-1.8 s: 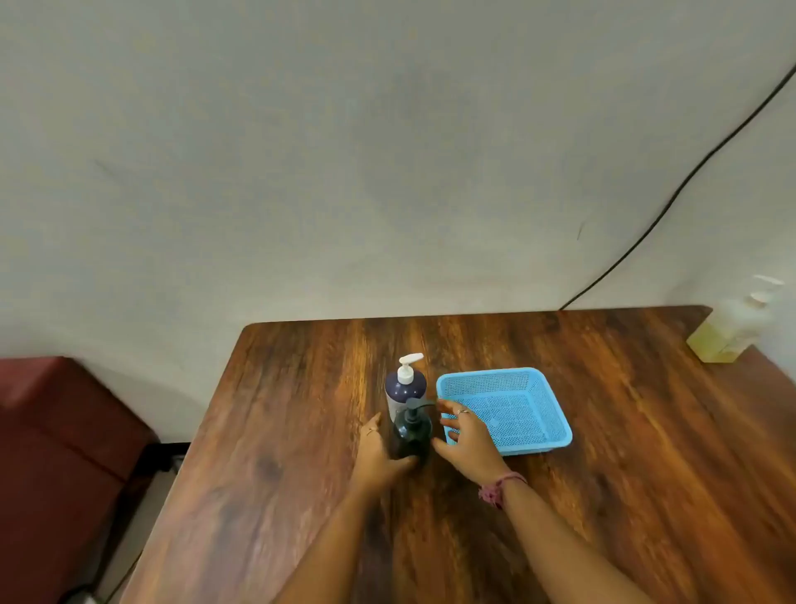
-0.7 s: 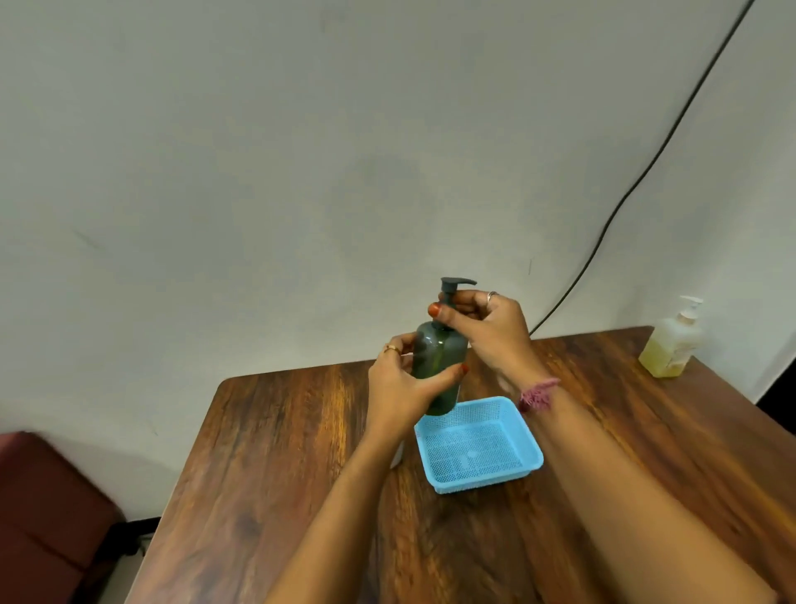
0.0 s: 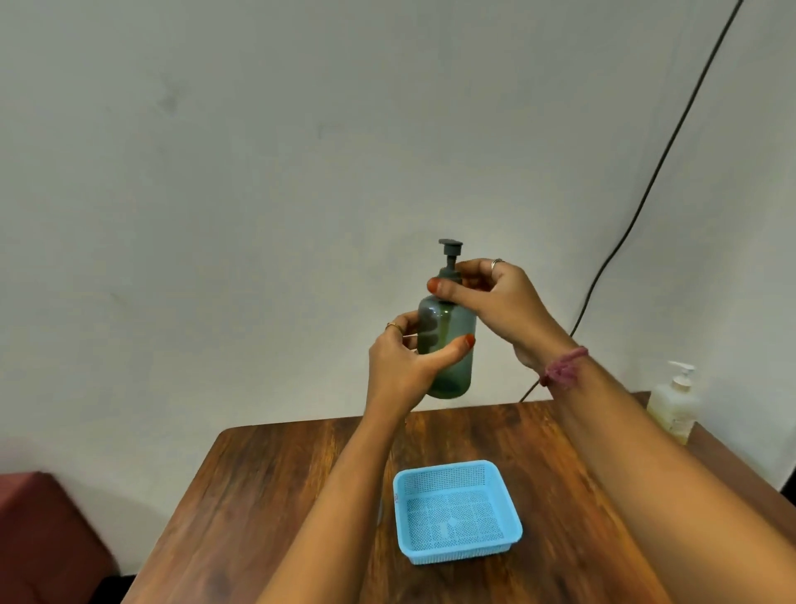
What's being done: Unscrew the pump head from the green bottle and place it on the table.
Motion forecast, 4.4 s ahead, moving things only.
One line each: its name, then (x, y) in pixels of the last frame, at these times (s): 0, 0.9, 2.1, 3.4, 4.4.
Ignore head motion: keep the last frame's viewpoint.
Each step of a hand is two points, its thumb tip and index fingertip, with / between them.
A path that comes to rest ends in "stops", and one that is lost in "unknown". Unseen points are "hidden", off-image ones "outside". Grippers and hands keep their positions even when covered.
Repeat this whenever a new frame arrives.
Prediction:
green bottle: (446, 345) (482, 342) (486, 356) (437, 450) outside
dark green pump head with yellow tube: (450, 271) (477, 272) (491, 282) (538, 346) outside
left hand: (465, 338)/(427, 307) (506, 334)/(455, 305) (512, 354)/(462, 320) (460, 469)/(420, 427) outside
right hand: (434, 282)/(445, 270) (487, 256)/(494, 231) (486, 285)/(502, 254) (544, 337)/(571, 321) outside

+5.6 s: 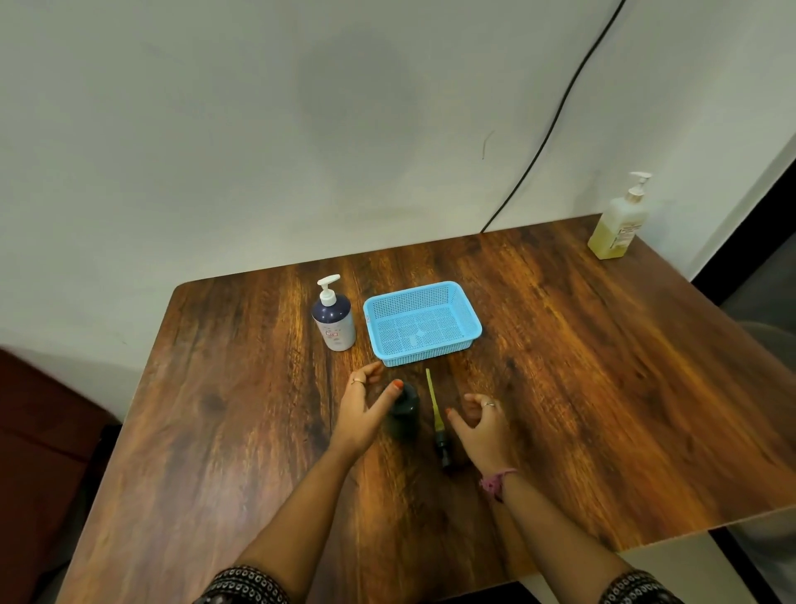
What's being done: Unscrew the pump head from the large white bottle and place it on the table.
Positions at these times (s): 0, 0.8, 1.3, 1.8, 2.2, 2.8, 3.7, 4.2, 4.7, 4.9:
large white bottle of yellow liquid: (618, 228) (618, 228) (618, 228) (622, 225) (621, 220) (565, 207) (424, 200) (416, 201) (422, 199) (424, 201)
white pump head with clear tube: (637, 187) (637, 187) (637, 187) (632, 191) (632, 179) (573, 152) (420, 110) (412, 99) (419, 90) (422, 93)
left hand: (401, 385)/(382, 364) (580, 245)/(554, 220) (637, 225)/(593, 203) (641, 228)/(609, 207) (642, 216)/(607, 200) (585, 201)/(547, 180) (440, 186)/(396, 154) (437, 182)/(385, 151) (443, 179)/(390, 148) (444, 181)/(393, 148)
right hand: (451, 410)/(465, 397) (663, 204)/(670, 192) (647, 191)/(655, 181) (629, 199)/(635, 190) (629, 185)/(628, 182) (568, 166)/(572, 152) (408, 129)/(408, 105) (391, 118)/(394, 99) (413, 111)/(408, 78) (404, 108)/(426, 66)

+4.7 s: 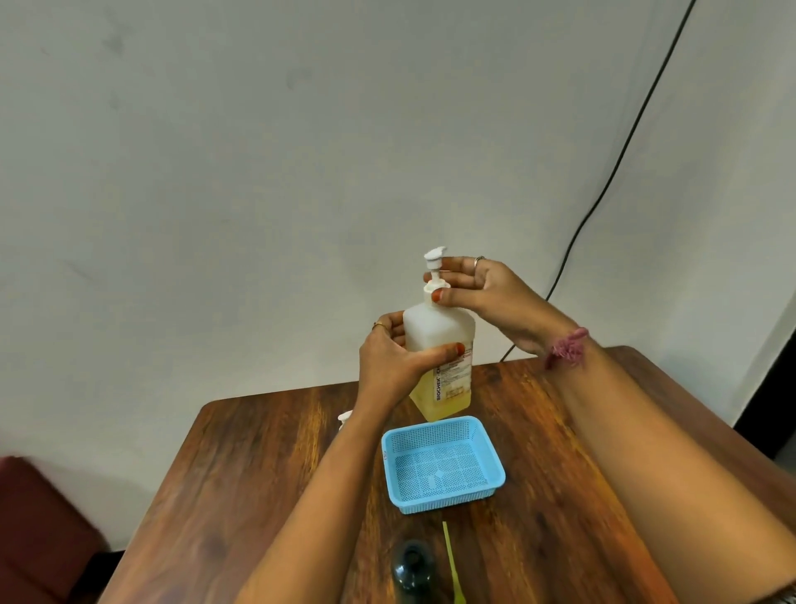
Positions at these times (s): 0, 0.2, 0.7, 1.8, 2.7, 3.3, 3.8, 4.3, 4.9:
large white bottle of yellow liquid: (439, 357) (441, 360) (440, 363) (438, 372) (415, 390) (413, 397) (447, 407) (507, 451) (536, 538)
white pump head with clear tube: (435, 278) (438, 280) (438, 286) (452, 270) (469, 218) (470, 227) (539, 242) (616, 384) (602, 579)
left hand: (458, 346)/(411, 314) (458, 348)/(413, 315) (464, 355)/(414, 320) (460, 362)/(411, 326) (437, 384)/(391, 347) (434, 390)/(387, 353) (470, 401)/(421, 362) (531, 459)/(483, 416) (564, 562)/(514, 510)
right hand: (430, 296)/(427, 267) (423, 294)/(442, 259) (439, 280)/(451, 250) (441, 269)/(467, 237) (474, 198)/(497, 157) (474, 205)/(498, 164) (545, 217)/(569, 184) (617, 382)/(655, 366) outside/(603, 589)

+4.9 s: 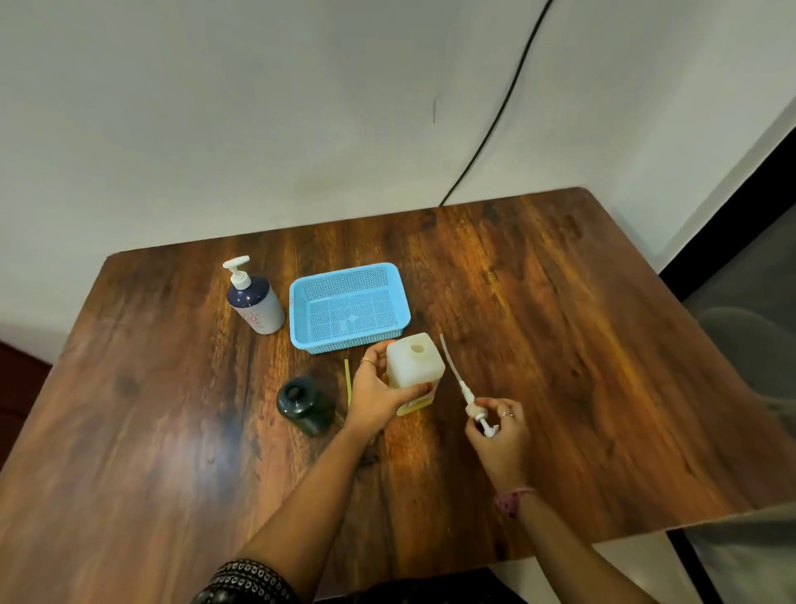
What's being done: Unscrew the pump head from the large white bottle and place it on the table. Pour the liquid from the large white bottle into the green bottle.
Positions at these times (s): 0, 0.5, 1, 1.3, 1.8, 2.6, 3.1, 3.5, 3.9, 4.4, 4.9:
green bottle: (306, 407) (306, 407) (306, 407) (307, 404) (298, 374) (207, 159) (173, 57) (163, 40) (150, 34) (131, 35) (111, 36)
large white bottle of yellow liquid: (414, 372) (409, 374) (408, 375) (409, 372) (404, 365) (318, 140) outside outside outside outside outside
white pump head with clear tube: (471, 402) (462, 413) (420, 352) stops
left hand: (434, 391)/(399, 349) (415, 398)/(390, 354) (349, 386)/(298, 319) (330, 426)/(286, 370) (318, 390)/(283, 339) (233, 148)/(169, 83) (203, 26)/outside outside (182, 1)/outside outside outside
right hand: (469, 425)/(477, 408) (454, 435)/(467, 406) (403, 406)/(438, 349) (385, 400)/(426, 347) (382, 386)/(415, 349) (283, 159)/(329, 101) (250, 41)/outside (260, 3)/outside outside outside outside

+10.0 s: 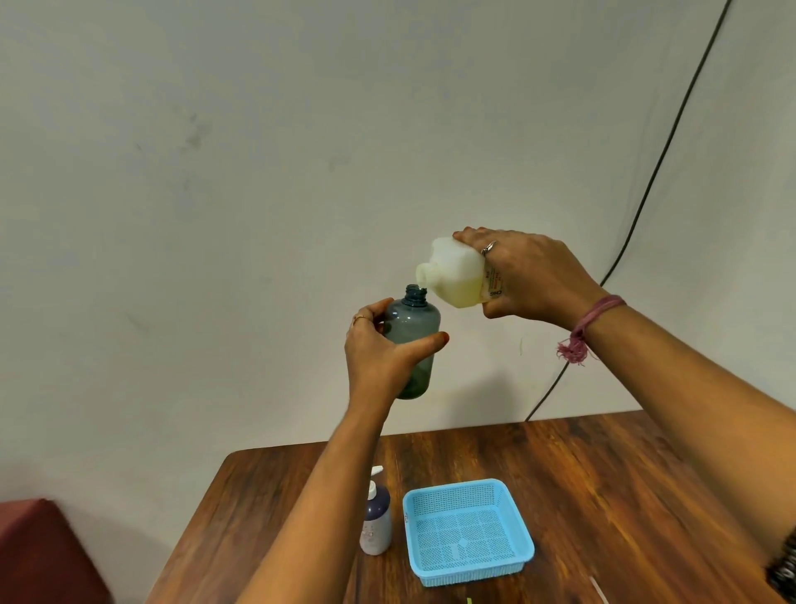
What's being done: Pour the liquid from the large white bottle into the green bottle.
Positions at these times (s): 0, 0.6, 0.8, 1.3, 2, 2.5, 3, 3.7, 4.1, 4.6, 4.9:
large white bottle of yellow liquid: (460, 271) (460, 270) (458, 269) (452, 269) (446, 270) (448, 268) (451, 267) (448, 270) stops
right hand: (486, 303)/(460, 226) (485, 303)/(459, 224) (485, 302)/(458, 223) (479, 299)/(450, 223) (473, 299)/(443, 224) (477, 297)/(446, 222) (481, 296)/(448, 222) (478, 299)/(446, 224) (474, 298)/(441, 225) stops

